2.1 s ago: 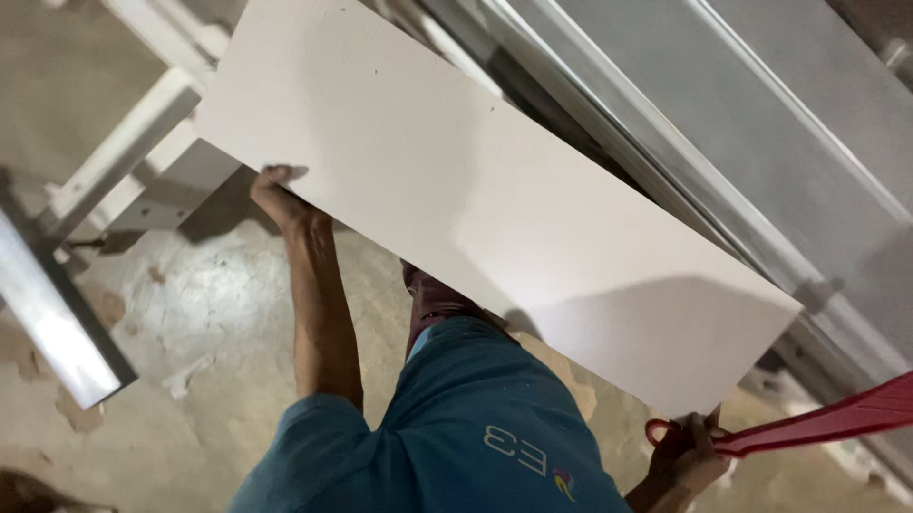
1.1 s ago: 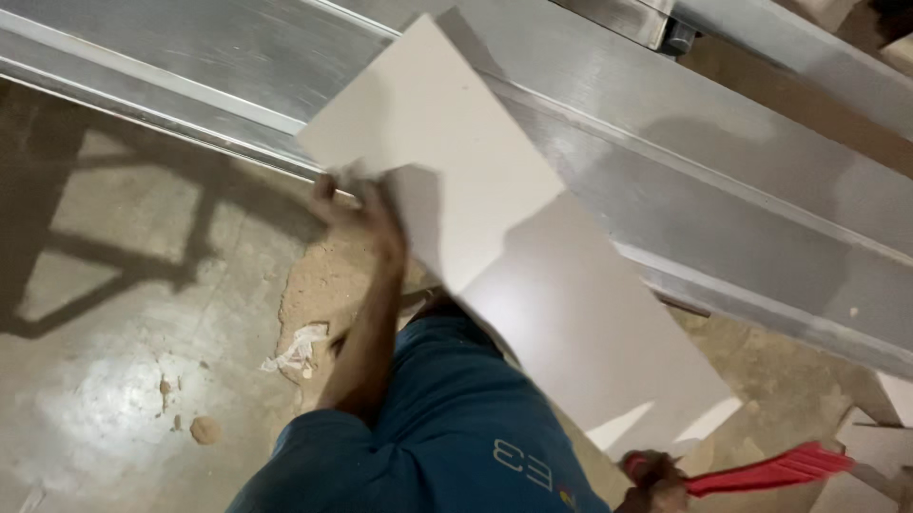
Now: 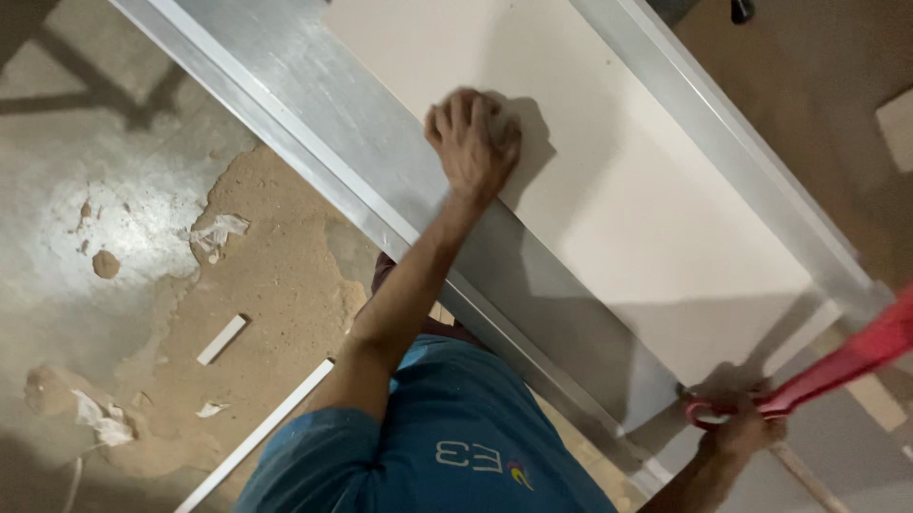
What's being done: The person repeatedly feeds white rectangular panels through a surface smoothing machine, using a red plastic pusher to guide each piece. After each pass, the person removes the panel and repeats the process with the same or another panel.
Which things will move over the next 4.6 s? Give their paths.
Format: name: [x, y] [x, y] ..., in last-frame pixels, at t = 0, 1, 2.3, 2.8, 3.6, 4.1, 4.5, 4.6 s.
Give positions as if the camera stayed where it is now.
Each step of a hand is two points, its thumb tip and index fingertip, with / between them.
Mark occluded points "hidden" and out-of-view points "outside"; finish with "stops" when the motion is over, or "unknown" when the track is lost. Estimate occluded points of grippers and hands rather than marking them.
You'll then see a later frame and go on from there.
red plastic push stick: [835, 368] [574, 43] outside outside [853, 436] [696, 118] [507, 3] [508, 4]
white rectangular panel: [599, 192] [457, 43] outside outside [666, 196] [542, 45] outside outside
left hand: [512, 122]/[492, 106] [470, 133]/[464, 109] outside [253, 20]/[327, 51] [603, 234]/[577, 169] [413, 26]/outside [501, 113]/[488, 74] [492, 98]/[478, 62]
right hand: [733, 390]/[747, 392] [604, 131]/[620, 129] outside/[604, 27] [457, 123]/[469, 112] [839, 419]/[850, 414] [630, 236]/[642, 238] [498, 87]/[513, 92] [506, 80]/[517, 87]

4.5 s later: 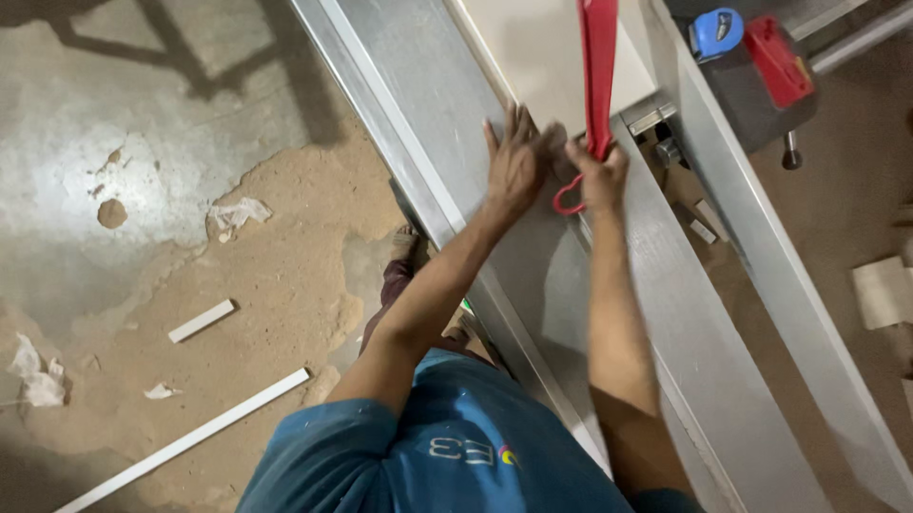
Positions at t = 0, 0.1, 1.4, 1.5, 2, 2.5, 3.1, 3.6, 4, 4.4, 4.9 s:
red plastic push stick: [599, 71] [601, 72] outside outside [710, 105] [801, 334] [825, 475] [734, 187] [608, 82] [676, 123] [637, 33]
white rectangular panel: [549, 50] [547, 54] outside outside outside [570, 170] [702, 264] [639, 129] [582, 60] [587, 62] hidden
right hand: [570, 136]/[581, 145] [580, 132]/[586, 141] [699, 44]/[705, 31] [678, 86]/[679, 86] [610, 212]/[616, 227] [719, 374]/[723, 378] [787, 463]/[802, 464] [667, 283]/[675, 292] [583, 113]/[593, 121] [706, 206]/[721, 188] [673, 97]/[671, 54]

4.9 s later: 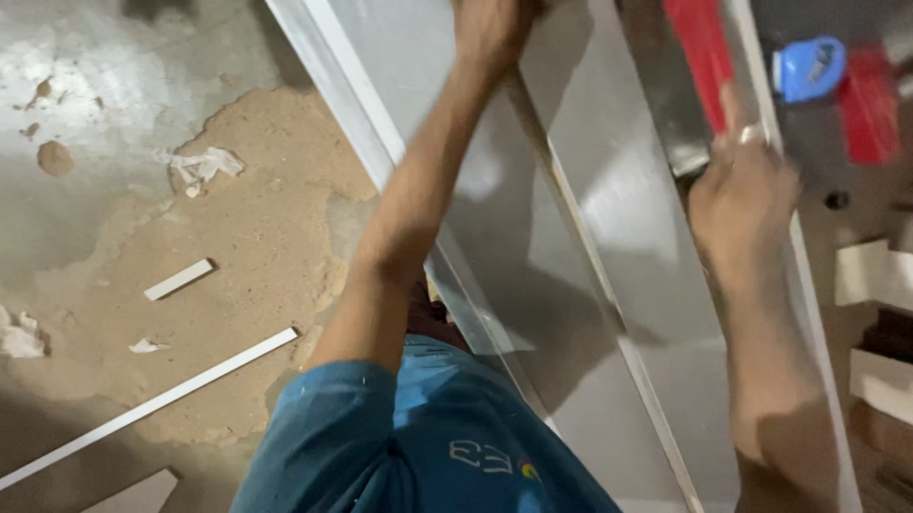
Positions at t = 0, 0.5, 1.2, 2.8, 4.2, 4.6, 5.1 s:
red plastic push stick: [703, 57] outside [758, 114] [776, 172] [703, 2] outside outside
white rectangular panel: hidden hidden outside [685, 125] hidden hidden outside
right hand: [728, 150]/[740, 96] [708, 24]/[722, 12] [617, 215]/[632, 208] [655, 289]/[679, 278] [727, 46]/outside [552, 45]/[570, 13] outside

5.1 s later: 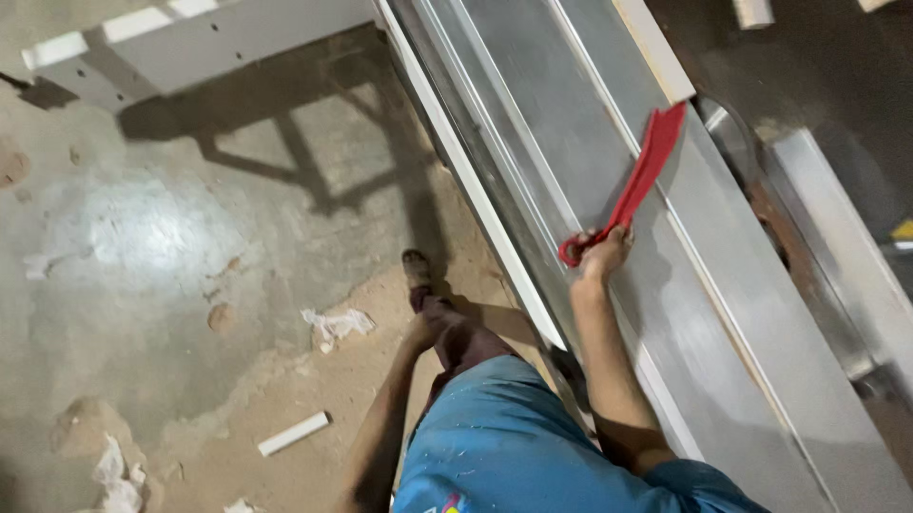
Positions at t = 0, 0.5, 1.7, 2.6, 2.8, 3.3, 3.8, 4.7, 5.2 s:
red plastic push stick: [642, 174] [493, 23] outside outside [392, 20] [547, 300] outside outside outside
white rectangular panel: [653, 43] outside hidden hidden hidden hidden hidden hidden hidden
white rectangular panel: hidden outside outside outside outside [484, 213] [683, 405] [785, 511] [840, 499]
left hand: [460, 314]/[453, 314] [299, 289]/[299, 305] outside [118, 24]/[111, 36] [144, 26]/[135, 36] [323, 106]/[318, 117] [579, 260]/[558, 231] outside/[722, 469] [745, 492]/[738, 436]
right hand: [621, 224]/[615, 218] [440, 45]/[438, 54] outside outside [339, 75]/[355, 86] [470, 294]/[463, 299] [647, 512]/outside outside outside

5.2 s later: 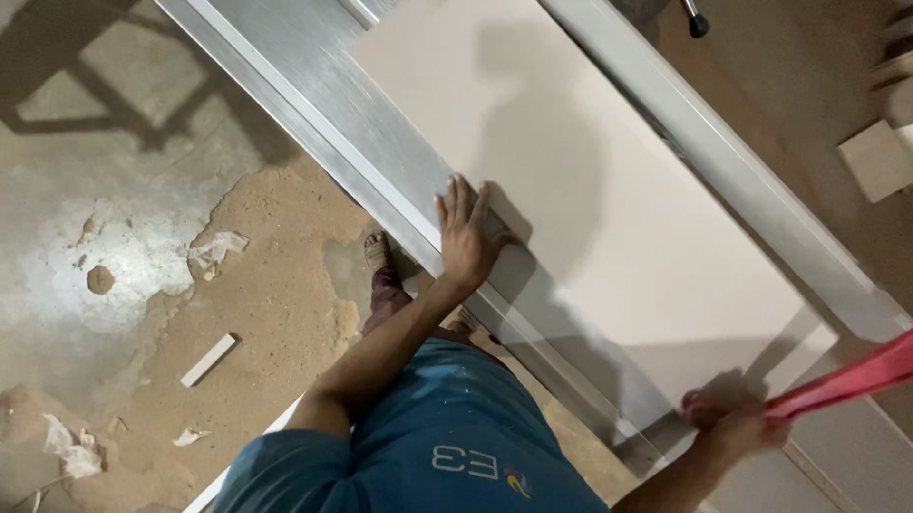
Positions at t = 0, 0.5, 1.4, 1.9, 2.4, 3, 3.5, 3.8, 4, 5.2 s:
red plastic push stick: [835, 385] [833, 302] [799, 363] [682, 512] [604, 483] outside outside [835, 482] [827, 447] [562, 74]
white rectangular panel: [592, 207] [570, 171] [633, 255] [513, 264] [506, 243] [564, 343] [582, 246] [553, 237] [553, 228] [469, 69]
left hand: [517, 242]/[483, 183] [499, 207]/[466, 152] [497, 217]/[465, 161] [446, 306]/[421, 266] [416, 230]/[443, 237] [524, 339]/[488, 287] [695, 268]/[676, 212] [539, 272]/[522, 215] [499, 289]/[465, 224] [448, 177]/[439, 133]
right hand: [756, 396]/[757, 394] [739, 356]/[753, 348] [731, 372]/[733, 374] [562, 489]/[564, 495] [533, 473]/[528, 476] outside [753, 506]/outside [746, 462]/[750, 466] [734, 442]/[744, 441] [529, 176]/[543, 186]

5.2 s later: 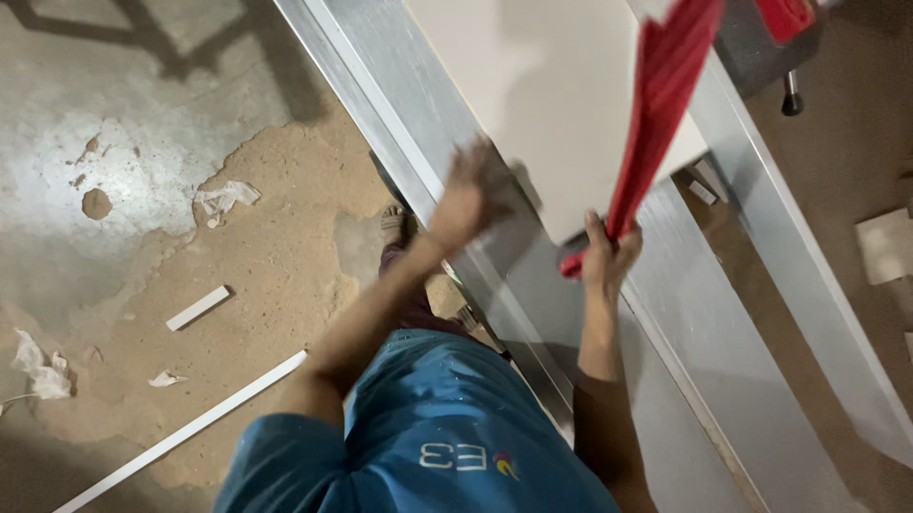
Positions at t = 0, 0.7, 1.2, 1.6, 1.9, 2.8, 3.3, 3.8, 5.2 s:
red plastic push stick: [652, 121] [688, 129] outside outside outside [765, 501] [804, 413] [672, 112] outside
white rectangular panel: [556, 93] [530, 66] outside outside outside [617, 249] [639, 194] [571, 86] hidden
left hand: [505, 195]/[507, 148] [505, 158]/[497, 116] unknown
right hand: [591, 215]/[602, 227] [724, 235]/[739, 195] [630, 12]/outside outside [584, 96]/[592, 114] [777, 463]/[762, 469] [732, 415]/[740, 411] [600, 196]/[614, 196] outside

